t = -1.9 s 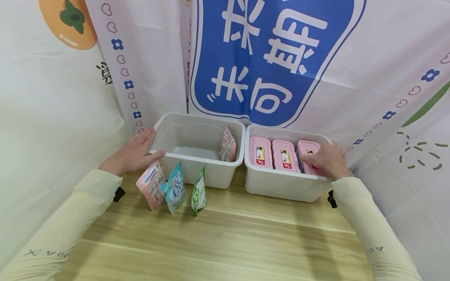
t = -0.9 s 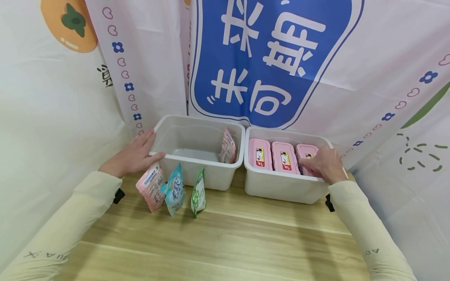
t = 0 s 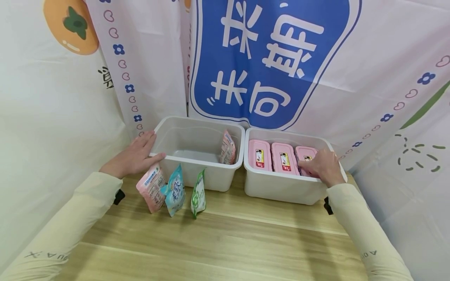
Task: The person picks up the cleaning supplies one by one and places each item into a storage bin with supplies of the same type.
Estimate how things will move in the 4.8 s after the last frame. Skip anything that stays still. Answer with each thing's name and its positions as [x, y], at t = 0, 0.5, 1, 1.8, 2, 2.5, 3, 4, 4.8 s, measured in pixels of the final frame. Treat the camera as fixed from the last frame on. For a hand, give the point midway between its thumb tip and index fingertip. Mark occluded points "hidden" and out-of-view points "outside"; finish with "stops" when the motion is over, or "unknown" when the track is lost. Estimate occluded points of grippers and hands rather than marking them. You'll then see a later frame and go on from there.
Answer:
right hand: [298, 161] [298, 164] [304, 164] [312, 152] [312, 154] [313, 161] stops

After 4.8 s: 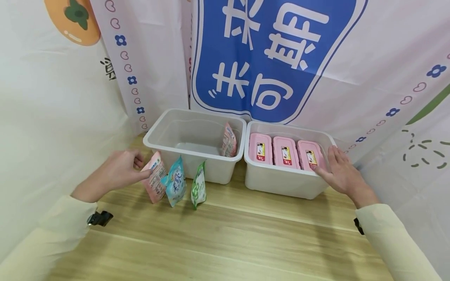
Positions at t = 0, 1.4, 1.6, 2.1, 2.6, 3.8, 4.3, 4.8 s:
pink refill pouch: [155, 178] [155, 178] [155, 178] [155, 177] [153, 178] [148, 176] [147, 170] [145, 162]
left hand: [142, 169] [144, 171] [143, 171] [143, 169] [141, 170] [136, 165] [135, 160] [133, 153]

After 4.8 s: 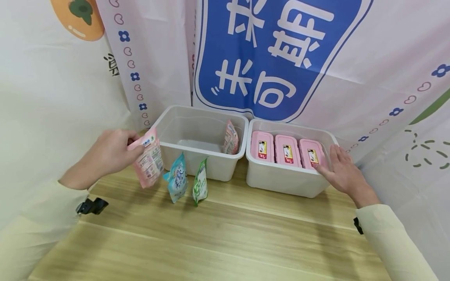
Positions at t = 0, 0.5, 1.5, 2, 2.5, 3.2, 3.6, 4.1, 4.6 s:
pink refill pouch: [148, 158] [146, 146] [148, 121] [156, 111] [162, 107] [169, 111] [171, 114] [170, 120] [172, 125]
left hand: [136, 149] [131, 134] [134, 103] [143, 93] [151, 90] [161, 97] [163, 103] [162, 109] [163, 115]

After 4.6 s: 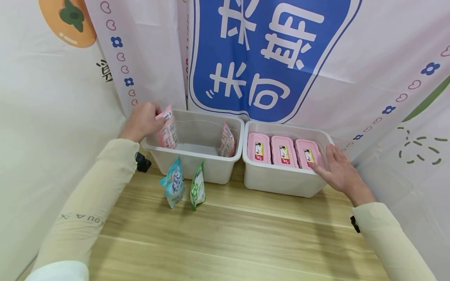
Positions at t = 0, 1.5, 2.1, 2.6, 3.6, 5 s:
pink refill pouch: [167, 130] [174, 136] [174, 137] [175, 138] [174, 138] [170, 140]
left hand: [158, 120] [166, 134] [165, 136] [164, 138] [163, 136] [156, 145]

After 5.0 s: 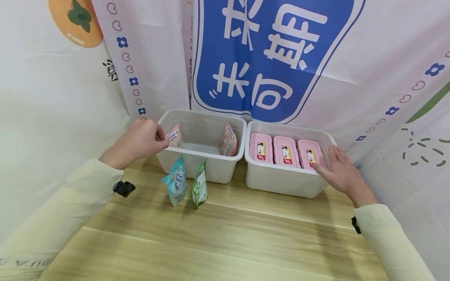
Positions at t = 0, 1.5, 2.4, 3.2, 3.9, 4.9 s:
blue fabric softener pouch: [177, 182] [177, 183] [178, 182] [172, 183] [167, 178] [169, 160]
left hand: [159, 143] [167, 172] [164, 175] [158, 174] [152, 168] [154, 147]

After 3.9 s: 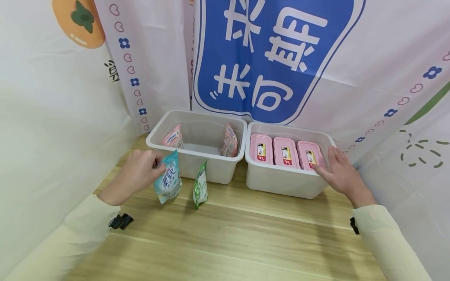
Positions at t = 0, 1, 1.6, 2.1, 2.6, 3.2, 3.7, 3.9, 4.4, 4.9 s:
blue fabric softener pouch: [168, 178] [170, 161] [166, 149] [167, 140] [172, 130] [180, 118] [186, 115] [188, 117] [193, 124] [193, 130]
left hand: [153, 168] [156, 147] [153, 135] [155, 123] [161, 112] [170, 101] [177, 98] [180, 99] [185, 108] [187, 116]

